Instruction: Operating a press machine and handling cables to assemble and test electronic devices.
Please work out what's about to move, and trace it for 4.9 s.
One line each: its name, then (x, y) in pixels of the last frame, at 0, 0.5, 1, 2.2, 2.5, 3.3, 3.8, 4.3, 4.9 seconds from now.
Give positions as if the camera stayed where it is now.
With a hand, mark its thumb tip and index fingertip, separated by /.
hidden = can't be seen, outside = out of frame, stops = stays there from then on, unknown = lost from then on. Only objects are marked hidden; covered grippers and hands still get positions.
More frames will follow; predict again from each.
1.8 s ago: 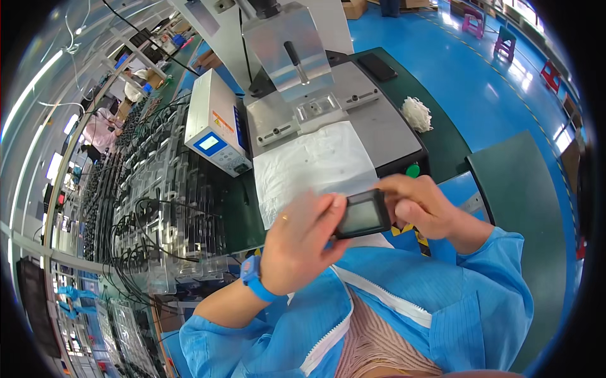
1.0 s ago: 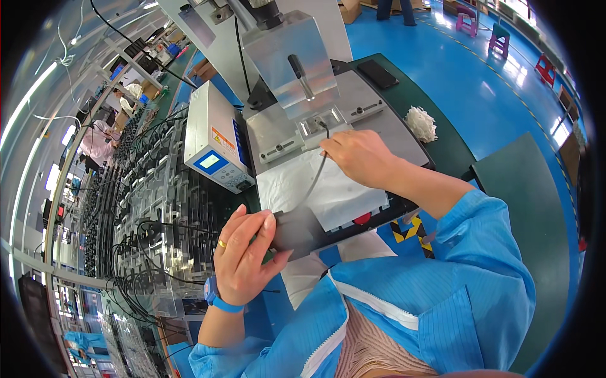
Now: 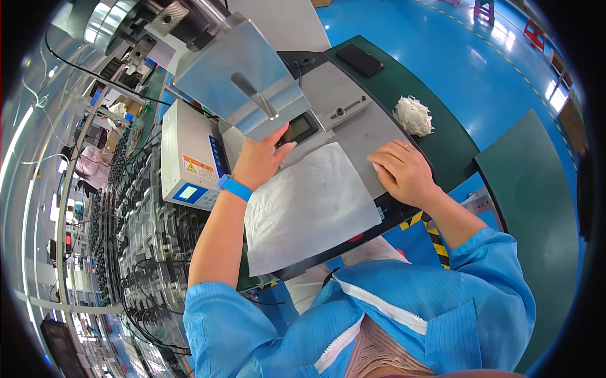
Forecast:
white plastic film sheet: (311, 208) (311, 208) (311, 208) (318, 148) (329, 151) stops
left hand: (290, 145)/(284, 124) (293, 143)/(289, 124) (294, 143)/(283, 133) (266, 168)/(255, 153) (269, 203)/(251, 184) (286, 260)/(248, 237) (262, 250)/(231, 231) (254, 239)/(229, 222) (282, 233)/(264, 208)
right hand: (380, 163)/(375, 159) (310, 112)/(304, 106) (338, 118)/(337, 116) (344, 75)/(342, 77) (379, 92)/(374, 75) (423, 157)/(422, 110) (367, 68)/(376, 54) (354, 66)/(367, 53) (357, 57)/(359, 56)

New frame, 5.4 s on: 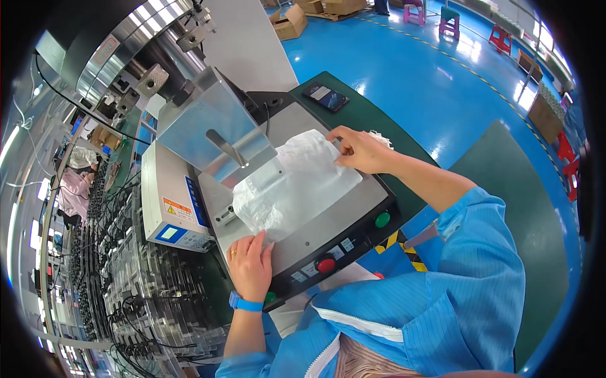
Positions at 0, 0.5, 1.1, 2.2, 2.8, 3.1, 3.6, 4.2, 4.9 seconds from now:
black display unit with cable: hidden (265, 173) (260, 178) (259, 348) (267, 340) (267, 326) (276, 319) (275, 320) (257, 342)
white plastic film sheet: (295, 187) (298, 222) (284, 234) stops
left hand: (268, 247)/(264, 234) (262, 285)/(262, 281) (275, 288)/(265, 277) (302, 360)/(276, 347) (295, 346)/(288, 322) (288, 336)/(270, 313) (297, 332)/(277, 310) (295, 336)/(275, 314) (287, 330)/(250, 322)
right hand: (340, 160)/(334, 149) (353, 205)/(343, 198) (272, 168)/(265, 159) (309, 322)/(295, 327) (286, 302)/(278, 299) (296, 302)/(290, 300) (308, 290)/(297, 291) (311, 293)/(303, 295) (327, 317)/(326, 317)

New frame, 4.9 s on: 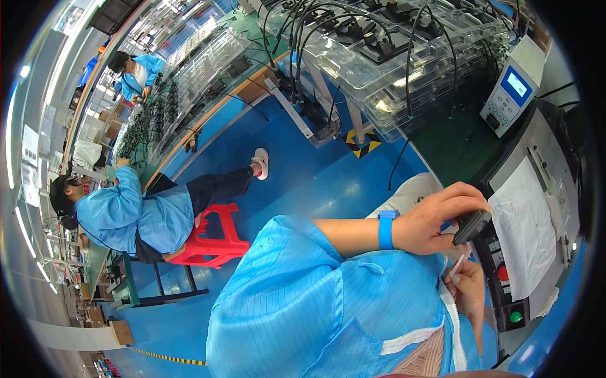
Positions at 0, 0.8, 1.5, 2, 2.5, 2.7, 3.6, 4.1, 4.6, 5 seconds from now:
black display unit with cable: (472, 227) (456, 222) (456, 223) (452, 222) (456, 219) (473, 235) (447, 167) (400, 119) outside outside
left hand: (467, 252)/(487, 211) (453, 253)/(469, 206) (452, 253)/(465, 210) (450, 252)/(462, 210) (455, 253)/(467, 206) (465, 264)/(484, 215) (443, 190)/(452, 132) (401, 149)/(401, 69) outside outside
right hand: (452, 280)/(448, 277) (542, 317)/(551, 309) (543, 314)/(550, 308) (543, 312)/(550, 306) (553, 307)/(554, 300) (513, 280)/(518, 256) (450, 248)/(442, 256) (438, 256)/(436, 251) stops

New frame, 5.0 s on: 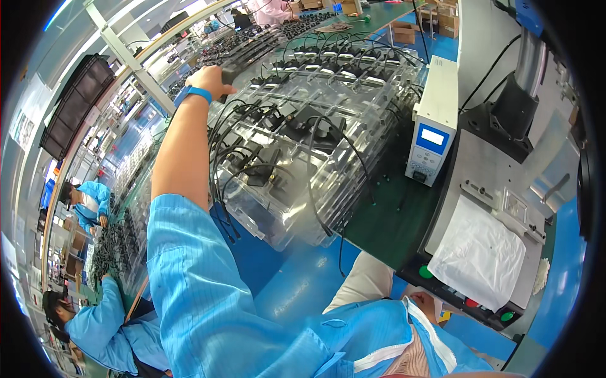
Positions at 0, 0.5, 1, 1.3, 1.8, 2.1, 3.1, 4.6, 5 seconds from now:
black display unit with cable: (227, 79) (233, 96) hidden hidden hidden hidden hidden hidden hidden
black display unit with cable: hidden hidden hidden (269, 92) (256, 32) (407, 210) (482, 330) (506, 195) (505, 198)
left hand: (233, 90)/(218, 84) (232, 101)/(223, 98) (269, 76)/(258, 76) (276, 88)/(261, 87) (260, 41)/(251, 43) (389, 257)/(413, 187) (455, 333)/(486, 327) (499, 199)/(505, 181) (497, 204)/(502, 189)
right hand: (414, 297)/(411, 297) (398, 292)/(396, 292) (384, 287)/(383, 285) (375, 285)/(374, 284) (388, 291)/(388, 288) (408, 315)/(403, 306) (483, 346)/(480, 348) (518, 273)/(521, 265) (517, 274)/(519, 268)

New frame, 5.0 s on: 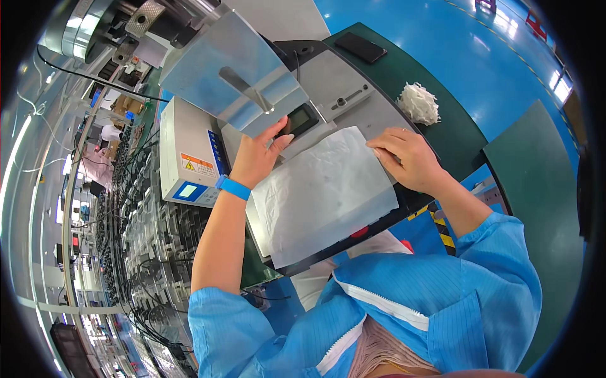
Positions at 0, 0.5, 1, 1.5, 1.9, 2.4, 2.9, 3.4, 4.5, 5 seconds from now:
white plastic film sheet: (324, 194) (324, 194) (324, 195) (321, 146) (308, 157) (308, 157) (308, 157) (307, 164) (305, 202) (305, 203)
left hand: (290, 140)/(284, 122) (290, 135)/(286, 118) (263, 185)/(254, 178) (251, 146)/(247, 144) (293, 247)/(258, 215) (295, 248)/(261, 220) (292, 207)/(276, 183) (271, 203)/(274, 198) (316, 239)/(302, 209) (308, 261)/(285, 238)
right hand: (381, 150)/(375, 146) (301, 95)/(298, 90) (359, 129)/(359, 126) (354, 72)/(348, 68) (417, 169)/(414, 114) (416, 168)/(410, 123) (376, 133)/(364, 113) (368, 131)/(361, 110) (284, 103)/(284, 96) (301, 109)/(297, 95)

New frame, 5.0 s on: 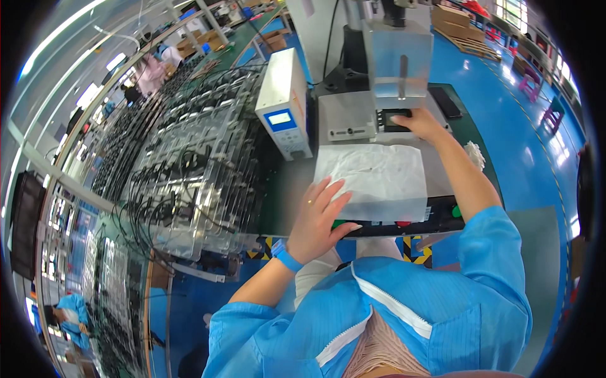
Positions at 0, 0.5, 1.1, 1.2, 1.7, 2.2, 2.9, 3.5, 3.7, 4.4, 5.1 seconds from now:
black display unit with cable: (394, 120) (360, 280) (346, 224) (349, 226) (347, 220) (318, 214) (325, 210) (313, 195) (324, 204) (340, 203) (361, 225)
small white backing strip: hidden hidden hidden hidden hidden hidden (356, 227) (480, 143) hidden hidden hidden
left hand: (357, 225)/(353, 194) (379, 289)/(380, 244) (353, 247)/(354, 213) (354, 249)/(356, 215) (356, 245)/(354, 214) (333, 231)/(326, 188) (344, 220)/(329, 191) (307, 200)/(311, 181) (315, 208)/(323, 187) (346, 220)/(328, 186) (380, 235)/(359, 217)
right hand: (396, 117)/(396, 106) (381, 280)/(369, 278) (381, 225)/(377, 220) (383, 226)/(377, 222) (385, 222)/(383, 222) (380, 248)/(377, 250) (370, 225)/(372, 238) (481, 144)/(479, 141) (482, 147)/(481, 144) (471, 164)/(465, 161) (383, 221)/(384, 234)

